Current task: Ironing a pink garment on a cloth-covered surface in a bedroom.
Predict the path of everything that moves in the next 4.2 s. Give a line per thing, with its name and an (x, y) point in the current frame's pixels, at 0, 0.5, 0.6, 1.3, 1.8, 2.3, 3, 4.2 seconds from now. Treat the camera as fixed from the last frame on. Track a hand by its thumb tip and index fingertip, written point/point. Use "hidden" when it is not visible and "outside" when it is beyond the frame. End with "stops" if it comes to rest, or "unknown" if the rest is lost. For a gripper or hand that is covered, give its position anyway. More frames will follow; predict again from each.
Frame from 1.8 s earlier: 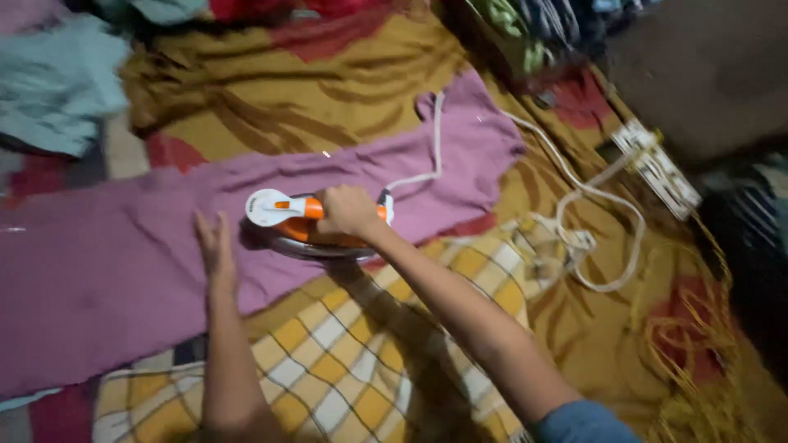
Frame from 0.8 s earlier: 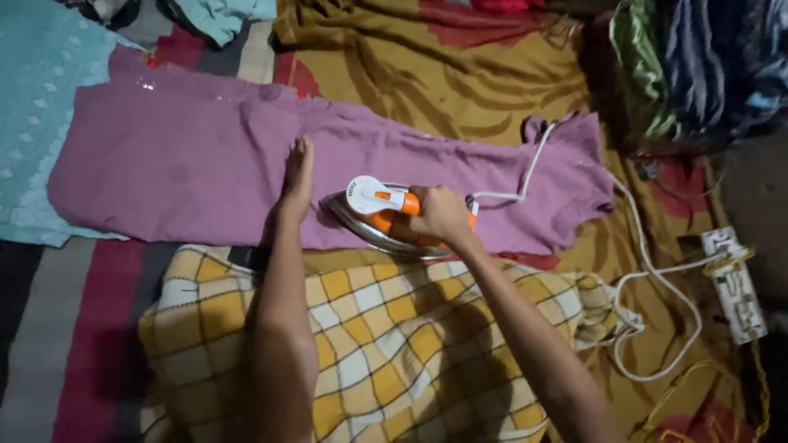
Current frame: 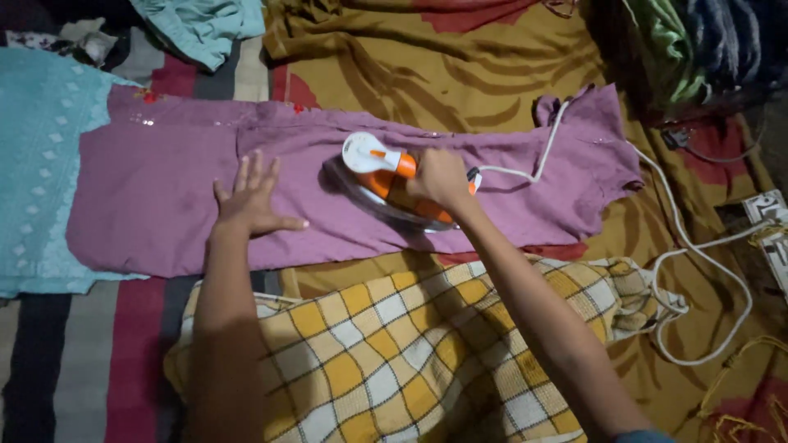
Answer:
orange and white electric iron: (401, 185) (399, 182) (397, 167) (377, 212) (363, 188) (353, 214) (327, 201) (275, 199)
left hand: (301, 235)/(276, 159) (219, 178)/(187, 158) (212, 179)/(178, 159) (230, 172)/(204, 145) (254, 175)/(226, 142) (246, 170)/(227, 147) (221, 170)/(205, 155) (175, 172)/(153, 163)
right hand: (414, 180)/(417, 170) (406, 173)/(407, 161) (398, 159)/(403, 145) (371, 209)/(381, 191) (352, 185)/(365, 167) (344, 206)/(356, 188) (318, 200)/(331, 183) (262, 193)/(278, 178)

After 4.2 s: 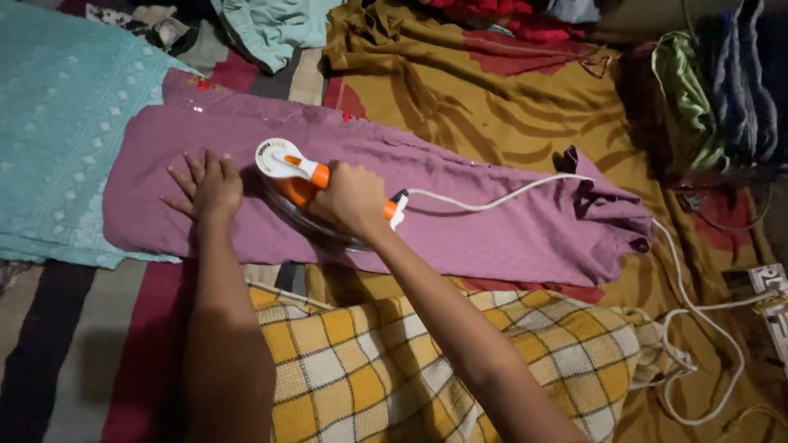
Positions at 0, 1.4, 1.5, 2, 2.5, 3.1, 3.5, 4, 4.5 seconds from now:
orange and white electric iron: (325, 199) (308, 181) (306, 177) (317, 222) (259, 164) (290, 223) (253, 181) (240, 165) (248, 215)
left hand: (228, 159)/(207, 147) (231, 172)/(200, 134) (230, 172)/(200, 132) (214, 179)/(205, 148) (203, 176)/(191, 159) (188, 158)/(168, 134) (156, 143)/(162, 130) (160, 144)/(154, 131) (174, 148)/(162, 133)
right hand: (314, 192)/(330, 179) (301, 169)/(314, 163) (303, 170)/(316, 164) (306, 220)/(321, 206) (248, 161)/(266, 155) (249, 198)/(289, 200) (211, 144)/(246, 151) (201, 129)/(237, 122) (209, 185)/(250, 191)

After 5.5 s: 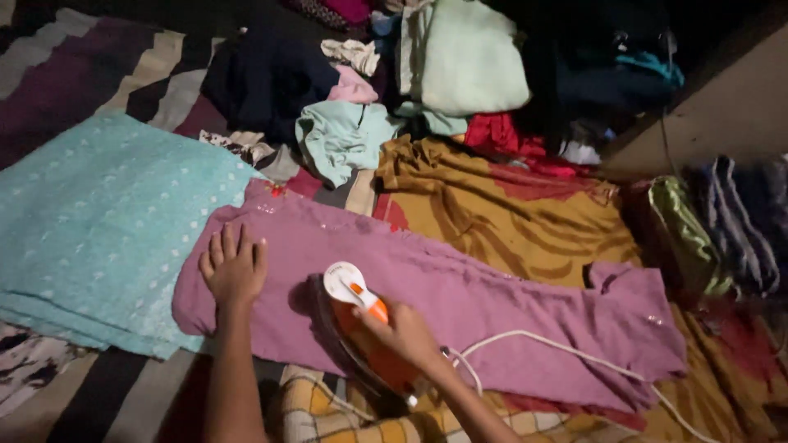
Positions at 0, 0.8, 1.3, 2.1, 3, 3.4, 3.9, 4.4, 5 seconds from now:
orange and white electric iron: (377, 333) (357, 242) (376, 258) (471, 335) (463, 305) (481, 325) (464, 299) (490, 336) (488, 305)
left hand: (262, 245)/(243, 225) (294, 261)/(253, 222) (294, 258)/(258, 219) (348, 283)/(325, 236) (358, 289)/(328, 235) (359, 285)/(327, 233) (362, 293)/(353, 250) (378, 320)/(361, 266) (402, 282)/(390, 252)
right hand: (358, 312)/(366, 296) (346, 236)/(346, 217) (369, 249)/(377, 222) (466, 328)/(480, 305) (468, 298)/(477, 287) (481, 319)/(491, 306) (467, 293)/(480, 279) (490, 326)/(499, 321) (486, 300)/(498, 289)

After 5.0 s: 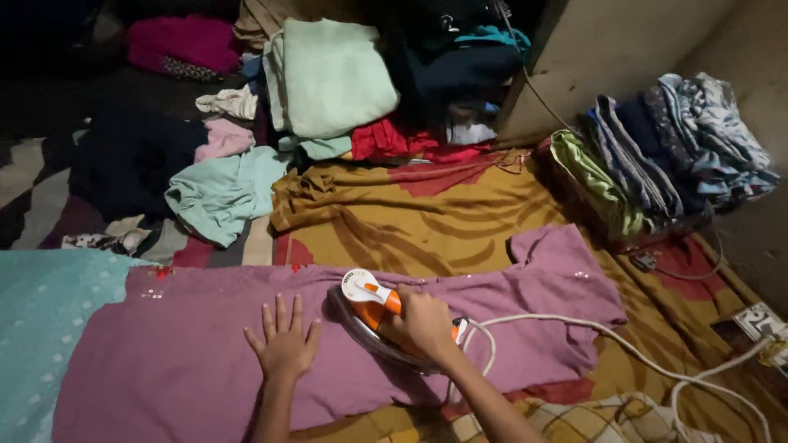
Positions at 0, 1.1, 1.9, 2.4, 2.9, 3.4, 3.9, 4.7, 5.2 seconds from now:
orange and white electric iron: (394, 321) (427, 323) (434, 336) (434, 326) (441, 322) (454, 333) (463, 319) (489, 320) (505, 329)
left hand: (316, 324)/(296, 297) (352, 319)/(330, 299) (354, 321)/(329, 298) (358, 320)/(333, 297) (359, 320)/(334, 298) (360, 320)/(334, 296) (358, 322)/(332, 298) (356, 323)/(330, 299) (391, 316)/(371, 290)
right hand: (389, 318)/(401, 301) (432, 314)/(434, 297) (440, 331)/(443, 317) (440, 321)/(438, 305) (446, 316)/(448, 301) (469, 331)/(464, 315) (474, 312)/(472, 297) (495, 316)/(496, 291) (509, 325)/(518, 313)

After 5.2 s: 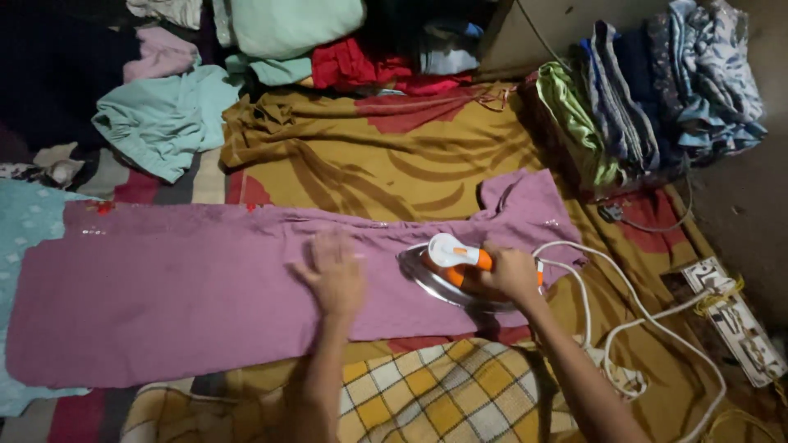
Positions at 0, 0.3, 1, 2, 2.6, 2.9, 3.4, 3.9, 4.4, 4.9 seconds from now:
orange and white electric iron: (474, 272) (478, 257) (492, 257) (503, 251) (537, 279) (542, 249) (540, 277) (534, 256) (529, 271) (537, 261)
left hand: (360, 255)/(339, 228) (418, 272)/(397, 242) (405, 268)/(396, 240) (416, 262)/(396, 232) stops
right hand: (478, 268)/(489, 257) (486, 250)/(491, 240) (499, 247)/(505, 235) (516, 244)/(519, 230) (548, 275)/(551, 255) (550, 235)/(558, 221) (546, 277)/(554, 261) (535, 239)/(552, 228) (531, 261)/(547, 252) (542, 242)/(560, 255)

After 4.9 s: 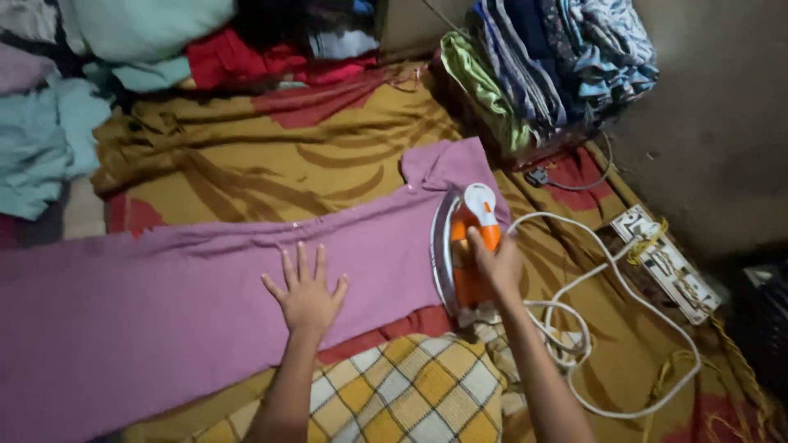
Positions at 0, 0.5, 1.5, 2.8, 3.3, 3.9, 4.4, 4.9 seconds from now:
orange and white electric iron: (470, 252) (463, 202) (457, 195) (448, 210) (446, 228) (454, 227) (476, 219) (476, 214)
left hand: (344, 277)/(319, 244) (344, 278)/(321, 245) (346, 276)/(323, 243) (399, 234)/(394, 206) (397, 235)/(391, 206) (400, 232)/(392, 201) (405, 235)/(397, 204) (407, 235)/(397, 204)
right hand: (471, 232)/(492, 243) (461, 176)/(484, 188) (456, 166)/(480, 173) (447, 193)/(470, 185) (440, 208)/(462, 206) (449, 206)/(472, 208) (478, 197)/(501, 196) (476, 195)/(498, 184)

